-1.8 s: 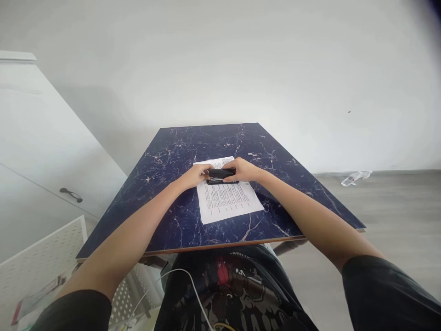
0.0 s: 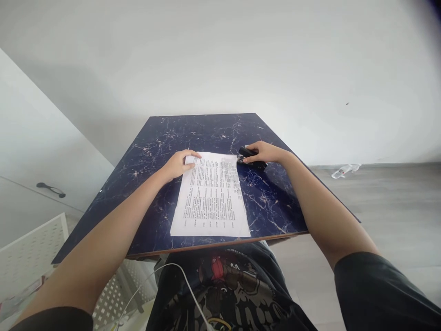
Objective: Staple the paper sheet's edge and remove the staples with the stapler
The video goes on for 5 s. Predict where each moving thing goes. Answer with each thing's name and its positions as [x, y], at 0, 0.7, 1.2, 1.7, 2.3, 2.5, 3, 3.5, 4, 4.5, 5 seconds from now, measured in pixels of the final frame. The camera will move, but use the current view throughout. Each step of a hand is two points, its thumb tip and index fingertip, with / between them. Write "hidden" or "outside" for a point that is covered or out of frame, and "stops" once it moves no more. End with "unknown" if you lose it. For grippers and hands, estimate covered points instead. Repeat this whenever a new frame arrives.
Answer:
black stapler with orange button: [252, 157] [250, 158] [246, 168] [245, 169] [239, 168] [239, 169] [241, 170] [238, 172] [242, 164] [250, 165] [247, 163]
printed paper sheets: [212, 192] [211, 194] [212, 186] [214, 201] [215, 207] [216, 205] [217, 206] [218, 206] [213, 204] [210, 200] [210, 196]
left hand: [195, 166]/[201, 159] [201, 163]/[203, 159] [201, 163]/[204, 158] [214, 183]/[220, 177] [217, 192]/[226, 177] [218, 192]/[226, 176] [219, 190]/[228, 176] [219, 187]/[228, 176] [217, 187]/[226, 177] [215, 186]/[221, 171] [215, 184]/[221, 169]
right hand: [243, 161]/[245, 160] [245, 158]/[240, 147] [240, 168]/[233, 155] [239, 170]/[230, 156] [233, 168]/[224, 154] [234, 171]/[225, 156] [235, 173]/[226, 161] [236, 172]/[221, 165] [238, 165]/[228, 155] [247, 166]/[245, 161] [241, 165]/[246, 165]

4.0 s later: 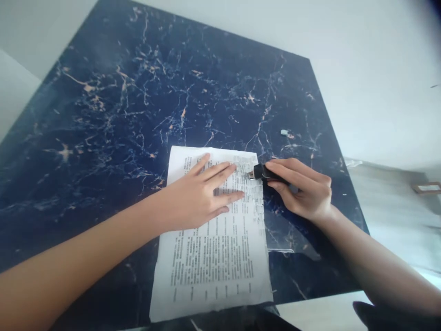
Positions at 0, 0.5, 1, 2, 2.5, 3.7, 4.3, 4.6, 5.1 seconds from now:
black stapler with orange button: [274, 175] [283, 173] [276, 166] [278, 168] [277, 170] [262, 212] [287, 207] [276, 204] [141, 173]
printed paper sheets: [212, 228] [210, 233] [212, 230] [216, 231] [212, 232] [263, 231] [280, 217] [265, 211] [125, 194]
left hand: [224, 209]/[245, 196] [223, 208]/[237, 179] [224, 207]/[237, 177] [223, 208]/[239, 191] [222, 208]/[240, 190] [206, 157]/[216, 153] [181, 127]/[187, 136] outside outside
right hand: [271, 182]/[267, 166] [286, 186]/[281, 169] [273, 176]/[279, 174] [282, 179]/[292, 177] [281, 180]/[287, 175] [282, 228]/[251, 197] [286, 162]/[284, 128] [252, 164]/[253, 130] [108, 134]/[118, 98]

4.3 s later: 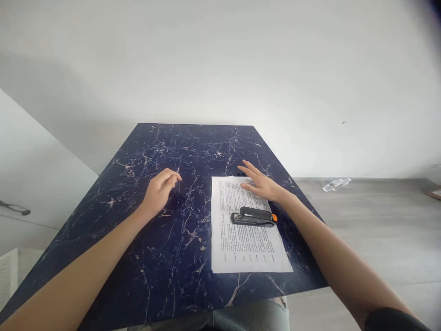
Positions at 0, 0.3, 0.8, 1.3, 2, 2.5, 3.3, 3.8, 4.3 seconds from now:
black stapler with orange button: [254, 217] [247, 217] [155, 208] [194, 213] [212, 213] [213, 213] [212, 213] [220, 187] [225, 180]
printed paper sheets: [246, 223] [237, 224] [141, 223] [178, 227] [199, 224] [202, 222] [199, 224] stops
left hand: [176, 177]/[180, 181] [113, 160]/[110, 169] [76, 165]/[75, 176] [98, 162]/[95, 173] [186, 185]/[189, 191] [187, 184]/[190, 191] [185, 182]/[187, 189] [185, 176]/[195, 178] [192, 184]/[193, 181]
right hand: [240, 186]/[237, 167] [225, 192]/[222, 171] [139, 188]/[145, 169] [184, 197]/[169, 188] [212, 182]/[208, 181] [221, 182]/[217, 198] [216, 191]/[211, 203] [223, 192]/[208, 187] [230, 185]/[217, 179]

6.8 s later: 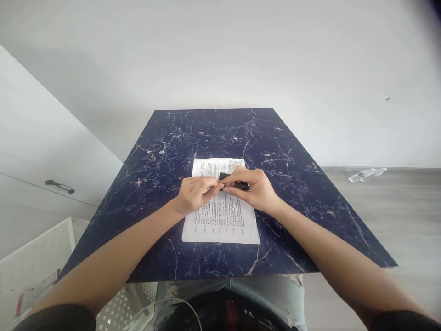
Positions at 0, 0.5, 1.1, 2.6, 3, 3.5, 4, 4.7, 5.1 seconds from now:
small staple strip: hidden hidden [245, 156] [259, 149] stops
left hand: [221, 187]/[219, 186] [220, 190]/[222, 187] [187, 160]/[190, 156] [206, 170]/[208, 167] [215, 185]/[215, 183] [215, 186]/[215, 182] [211, 186]/[214, 176] [216, 179]/[220, 177] [199, 165]/[197, 162]
right hand: [225, 190]/[219, 184] [225, 190]/[219, 184] [248, 159]/[246, 156] [263, 155]/[258, 152] [263, 156]/[258, 156] [263, 155]/[259, 155] [247, 163]/[241, 163] [227, 189]/[228, 185] [225, 188]/[219, 177]

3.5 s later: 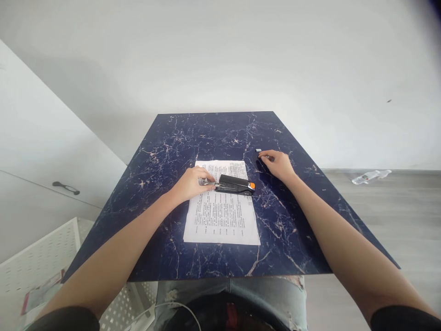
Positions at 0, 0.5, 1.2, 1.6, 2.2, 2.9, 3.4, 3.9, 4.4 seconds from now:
black stapler with orange button: [234, 185] [234, 185] [230, 186] [230, 185] [267, 168] [265, 175] [264, 179] [248, 177] [244, 177]
printed paper sheets: [222, 201] [222, 201] [222, 201] [223, 203] [221, 198] [218, 193] [216, 192] [213, 188] [209, 188]
left hand: [215, 187]/[215, 184] [212, 188]/[214, 178] [217, 180]/[221, 179] [200, 167]/[198, 164] [198, 166]/[198, 160] [200, 165]/[206, 165] stops
right hand: [263, 157]/[259, 157] [246, 165]/[241, 166] [228, 190]/[228, 187] [225, 189]/[220, 179] [260, 169]/[258, 161] unknown

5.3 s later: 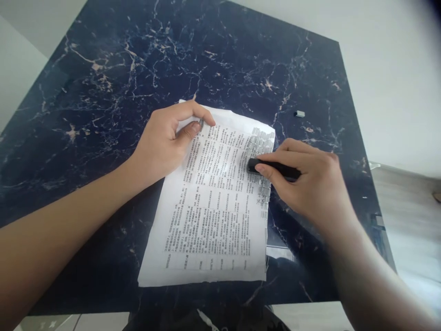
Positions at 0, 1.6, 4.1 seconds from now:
black stapler with orange button: [276, 169] [242, 195] [237, 186]
printed paper sheets: [212, 195] [232, 210] [235, 205]
left hand: [200, 124]/[212, 127] [203, 108]/[212, 115] unknown
right hand: [262, 167]/[256, 162] [263, 180]/[254, 179] [241, 194]/[238, 170]

